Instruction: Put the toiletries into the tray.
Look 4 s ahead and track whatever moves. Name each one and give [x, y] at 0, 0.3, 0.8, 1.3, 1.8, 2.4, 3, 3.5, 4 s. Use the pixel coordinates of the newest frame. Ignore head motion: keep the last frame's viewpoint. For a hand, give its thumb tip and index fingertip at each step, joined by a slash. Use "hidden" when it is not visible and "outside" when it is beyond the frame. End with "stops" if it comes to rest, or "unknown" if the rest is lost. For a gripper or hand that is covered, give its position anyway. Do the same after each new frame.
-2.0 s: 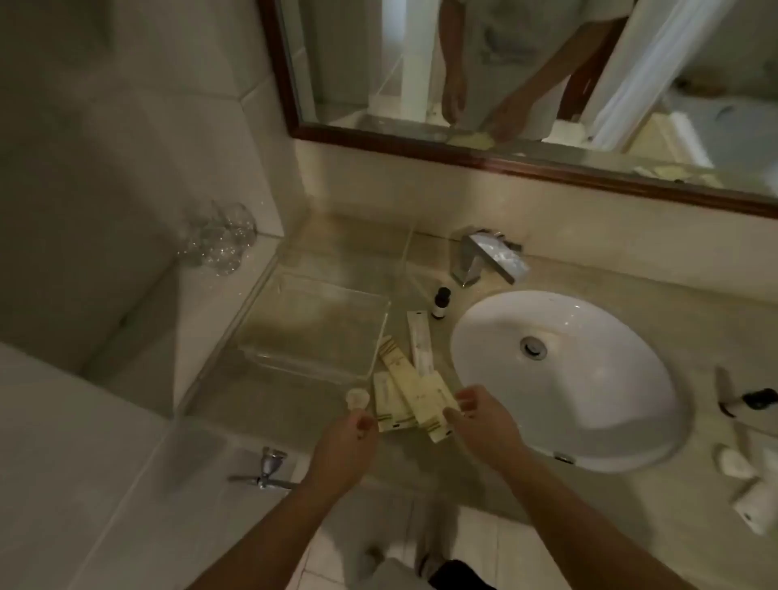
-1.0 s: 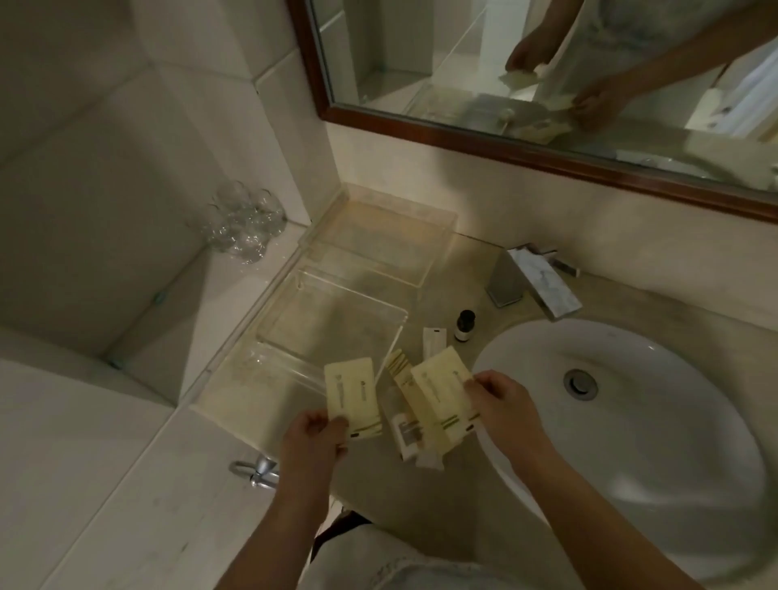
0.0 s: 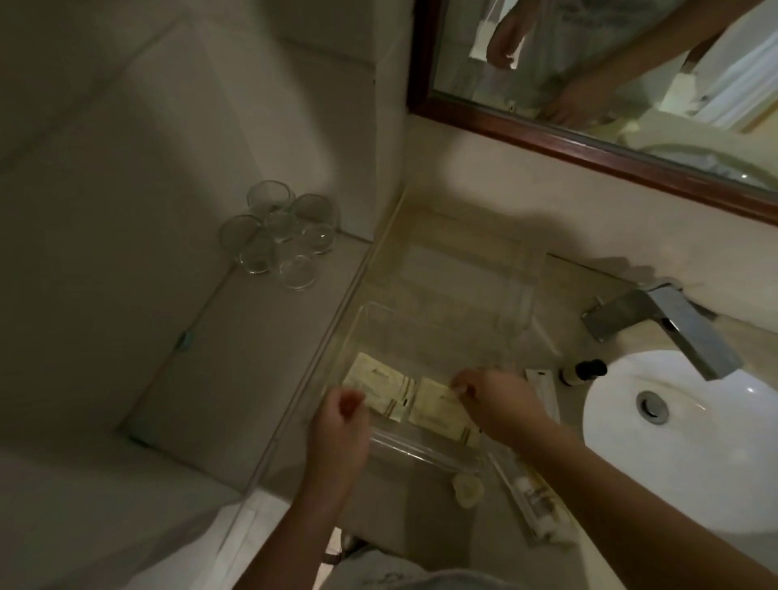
flat yellow sachet: [378, 386] [393, 391] [401, 399] [381, 398] stops
long yellow box: [548, 467] [548, 467] [548, 467] [532, 448] [568, 445] [404, 353] [419, 346] stops
clear razor kit packet: [531, 499] [531, 499] [531, 499] [531, 499] [531, 499] [531, 467] [413, 405] [382, 393] [396, 395]
left hand: [362, 403]/[368, 395] [384, 406]/[403, 390] [393, 407]/[405, 393] [490, 433]/[500, 420] [533, 419]/[531, 408] [362, 349]/[367, 346] [380, 328]/[364, 311] [357, 327]/[359, 324] [385, 394]/[387, 394]
right hand: [462, 389]/[452, 379] [438, 419]/[441, 389] [442, 416]/[442, 388] [555, 495]/[569, 482] [613, 483]/[614, 491] [541, 486]/[560, 493] [434, 409]/[431, 395] [402, 385]/[398, 372] [413, 377]/[412, 361]

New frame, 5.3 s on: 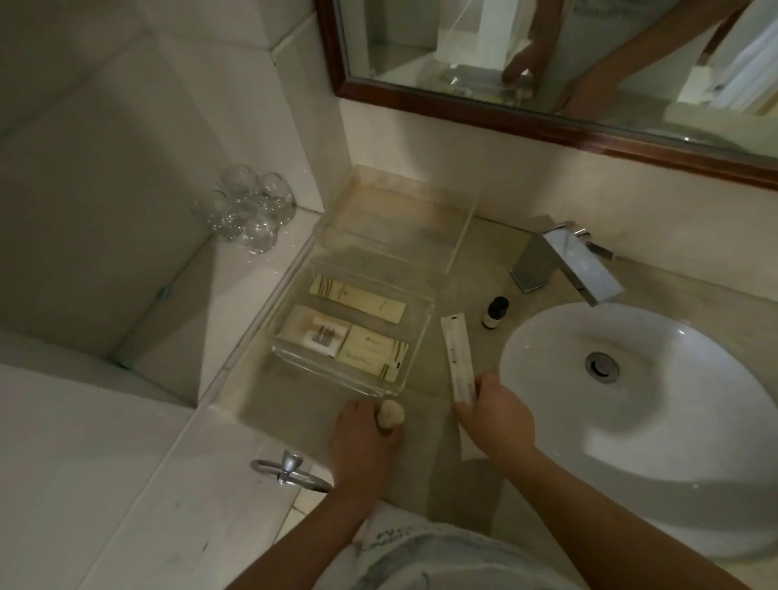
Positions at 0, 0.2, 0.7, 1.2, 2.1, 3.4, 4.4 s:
long white packet: [462, 377] [462, 376] [371, 341] [326, 348] [308, 330] [285, 321] [285, 321]
small round soap: [390, 415] [388, 416] [358, 419] [300, 344] [308, 300] [399, 347] [395, 350]
small black-capped bottle: [495, 313] [495, 313] [495, 313] [495, 313] [495, 313] [495, 313] [393, 278]
left hand: [400, 424]/[383, 410] [400, 426]/[381, 412] [369, 429]/[353, 415] [312, 352]/[297, 332] [311, 309]/[300, 293] [407, 354]/[394, 333] [352, 341]/[351, 326]
right hand: [459, 398]/[473, 392] [464, 400]/[468, 398] [408, 365]/[404, 361] [353, 356]/[353, 352] [341, 340]/[349, 309] [476, 339]/[477, 326] [380, 291]/[390, 276]

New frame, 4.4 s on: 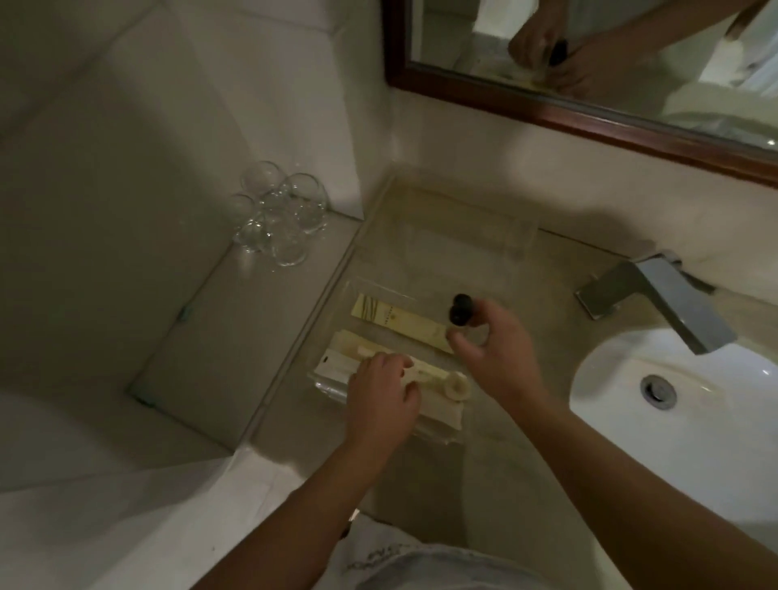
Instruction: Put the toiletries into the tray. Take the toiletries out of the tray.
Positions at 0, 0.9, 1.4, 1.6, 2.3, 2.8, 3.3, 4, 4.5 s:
small black-capped bottle: [463, 311] [360, 325] [351, 321] stops
left hand: [414, 383]/[411, 363] [345, 353]/[358, 324] [453, 383]/[460, 358] [635, 505]/[640, 473] outside outside outside outside outside
right hand: [450, 328]/[459, 309] [354, 330]/[362, 320] [554, 417]/[562, 399] [761, 588]/[774, 569] outside outside outside outside outside

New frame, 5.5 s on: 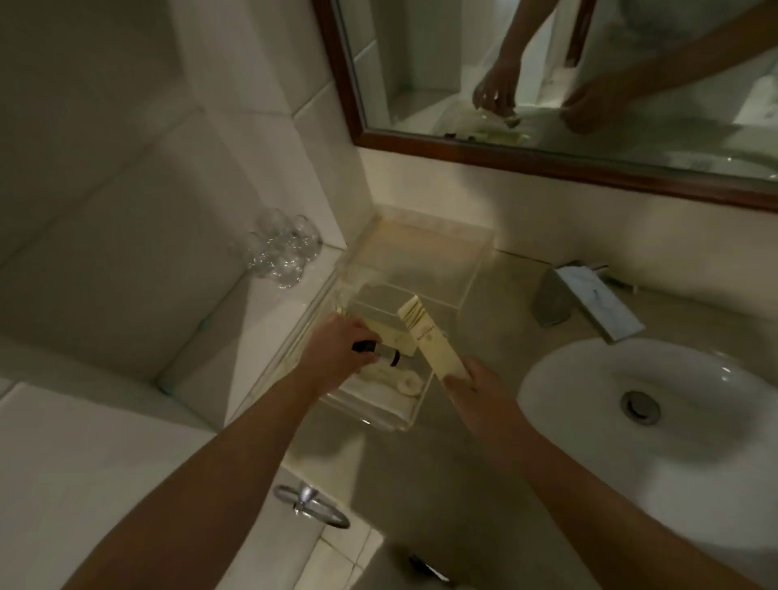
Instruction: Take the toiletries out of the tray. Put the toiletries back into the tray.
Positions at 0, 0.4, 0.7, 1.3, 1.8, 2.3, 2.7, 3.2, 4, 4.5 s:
long yellow box: [433, 342] [424, 327] [400, 331] [382, 332] [379, 329] stops
left hand: [382, 357]/[381, 341] [373, 350]/[376, 336] [370, 354]/[372, 339] [361, 355]/[362, 341] [360, 352]/[357, 340] [356, 347]/[356, 336] [331, 348]/[333, 335] [375, 357]/[374, 346] outside outside
right hand: [447, 374]/[444, 371] [433, 351]/[427, 345] [415, 340]/[414, 335] [402, 335]/[400, 330] [402, 332]/[408, 327] [381, 334]/[390, 337] [371, 349]/[384, 339] [451, 373]/[461, 361] outside outside

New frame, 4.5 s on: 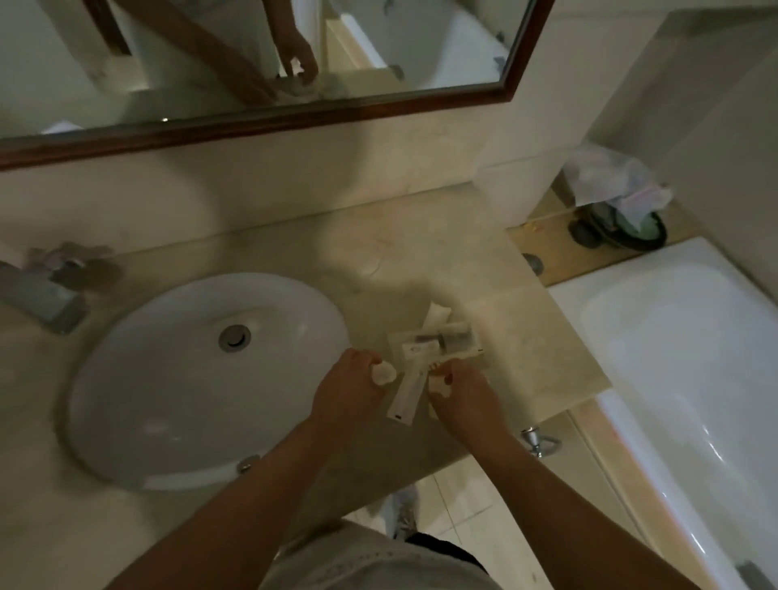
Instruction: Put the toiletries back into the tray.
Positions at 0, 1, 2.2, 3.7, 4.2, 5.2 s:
small round soap: [384, 373] [385, 374] outside outside stops
clear razor kit packet: [434, 344] [421, 344] outside outside outside outside
left hand: [383, 381]/[377, 364] [394, 386]/[382, 364] outside outside outside outside
right hand: [430, 390]/[438, 370] [436, 360]/[437, 333] outside outside outside outside

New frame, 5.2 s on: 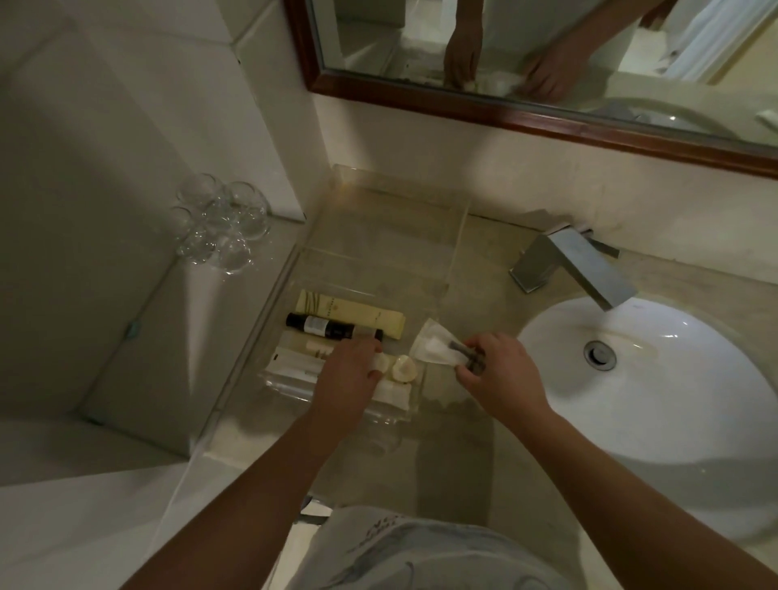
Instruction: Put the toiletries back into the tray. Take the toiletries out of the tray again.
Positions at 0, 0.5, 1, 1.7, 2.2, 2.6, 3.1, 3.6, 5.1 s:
clear razor kit packet: [445, 347] [410, 340] [344, 307] [349, 314] [349, 309] [352, 312] [343, 313] stops
left hand: [378, 370]/[378, 347] [378, 367]/[373, 345] [301, 366]/[306, 346] [336, 339]/[330, 304] [332, 339]/[322, 299] [332, 337]/[326, 297] [551, 418]/[564, 365] outside outside
right hand: [458, 362]/[463, 348] [424, 353]/[427, 336] [356, 316]/[359, 294] [369, 323]/[366, 312] [364, 319]/[371, 305] [370, 326]/[380, 308] [578, 428]/[598, 407] outside outside

